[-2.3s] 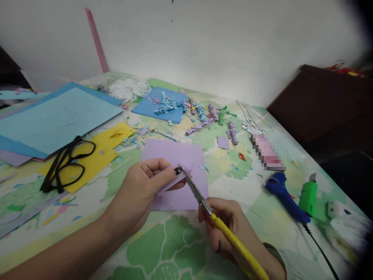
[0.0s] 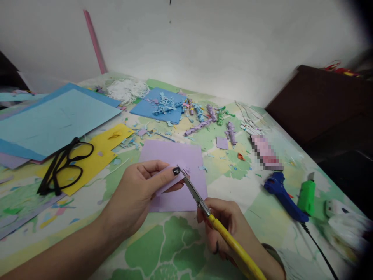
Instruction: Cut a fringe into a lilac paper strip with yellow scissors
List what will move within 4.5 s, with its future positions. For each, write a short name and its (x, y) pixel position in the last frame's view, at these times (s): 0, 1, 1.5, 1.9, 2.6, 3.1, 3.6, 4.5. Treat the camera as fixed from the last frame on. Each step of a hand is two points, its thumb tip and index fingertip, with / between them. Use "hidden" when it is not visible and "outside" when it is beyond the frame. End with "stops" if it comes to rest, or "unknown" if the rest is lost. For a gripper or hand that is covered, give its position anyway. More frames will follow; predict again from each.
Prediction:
right hand: (211, 243)/(205, 229) (221, 253)/(206, 231) (221, 251)/(205, 231) (222, 253)/(204, 231) (223, 251)/(203, 229) (224, 255)/(201, 230) (202, 252)/(206, 230) (203, 247)/(208, 231)

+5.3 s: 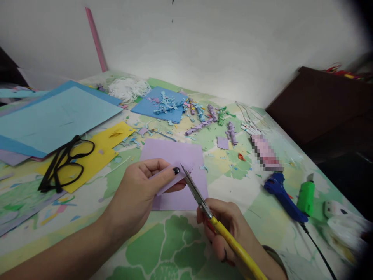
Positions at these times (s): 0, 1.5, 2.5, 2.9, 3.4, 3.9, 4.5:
right hand: (220, 255)/(206, 230) (224, 260)/(203, 231) (209, 253)/(204, 230) (216, 260)/(204, 231) (204, 248)/(206, 232) (213, 245)/(207, 231) (223, 257)/(205, 231)

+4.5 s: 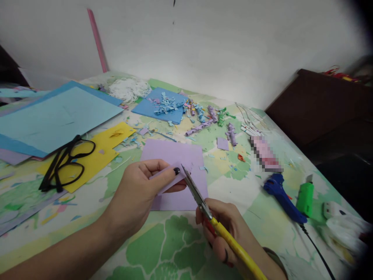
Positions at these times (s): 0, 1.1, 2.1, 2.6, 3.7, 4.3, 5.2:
right hand: (223, 256)/(205, 231) (222, 258)/(203, 233) (201, 246)/(208, 231) (217, 255)/(204, 230) (197, 249)/(207, 231) (217, 255)/(200, 231) (188, 249)/(206, 233)

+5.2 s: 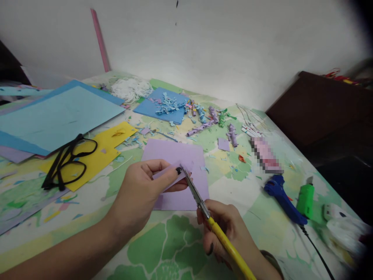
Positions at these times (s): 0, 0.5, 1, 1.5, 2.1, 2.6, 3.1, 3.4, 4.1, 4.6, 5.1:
lilac paper strip: (176, 179) (176, 180) (176, 179) (176, 179) (176, 179) (176, 180) (176, 179) (176, 179) (176, 180) (175, 180) (170, 169)
right hand: (191, 249)/(208, 233) (197, 249)/(209, 232) (201, 251)/(211, 232) (197, 250)/(210, 231) (207, 252)/(206, 231) (198, 242)/(209, 231) (194, 248)/(210, 232) (203, 248)/(207, 232) (210, 249)/(204, 231) (202, 241)/(209, 231) (205, 246)/(205, 230)

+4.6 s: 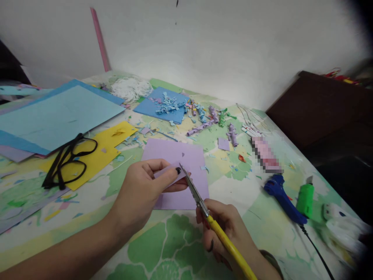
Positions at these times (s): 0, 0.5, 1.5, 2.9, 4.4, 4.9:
lilac paper strip: (175, 179) (170, 168) stops
right hand: (202, 239)/(209, 230) (205, 245)/(205, 229) (197, 241)/(206, 230) (202, 242)/(201, 230) (212, 246)/(201, 229) (204, 239)/(206, 231)

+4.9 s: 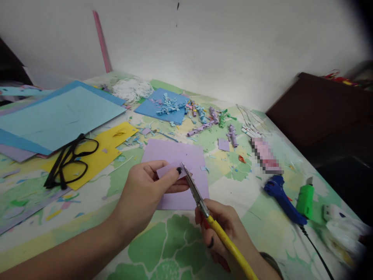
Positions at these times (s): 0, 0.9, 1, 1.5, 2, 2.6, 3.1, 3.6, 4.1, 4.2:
right hand: (204, 238)/(206, 231) (212, 242)/(199, 230) (211, 245)/(199, 231) (202, 241)/(205, 232) (200, 237)/(204, 232) (206, 241)/(197, 232) (194, 236)/(206, 234) (194, 236)/(207, 234) (202, 240)/(205, 232) (206, 243)/(204, 232)

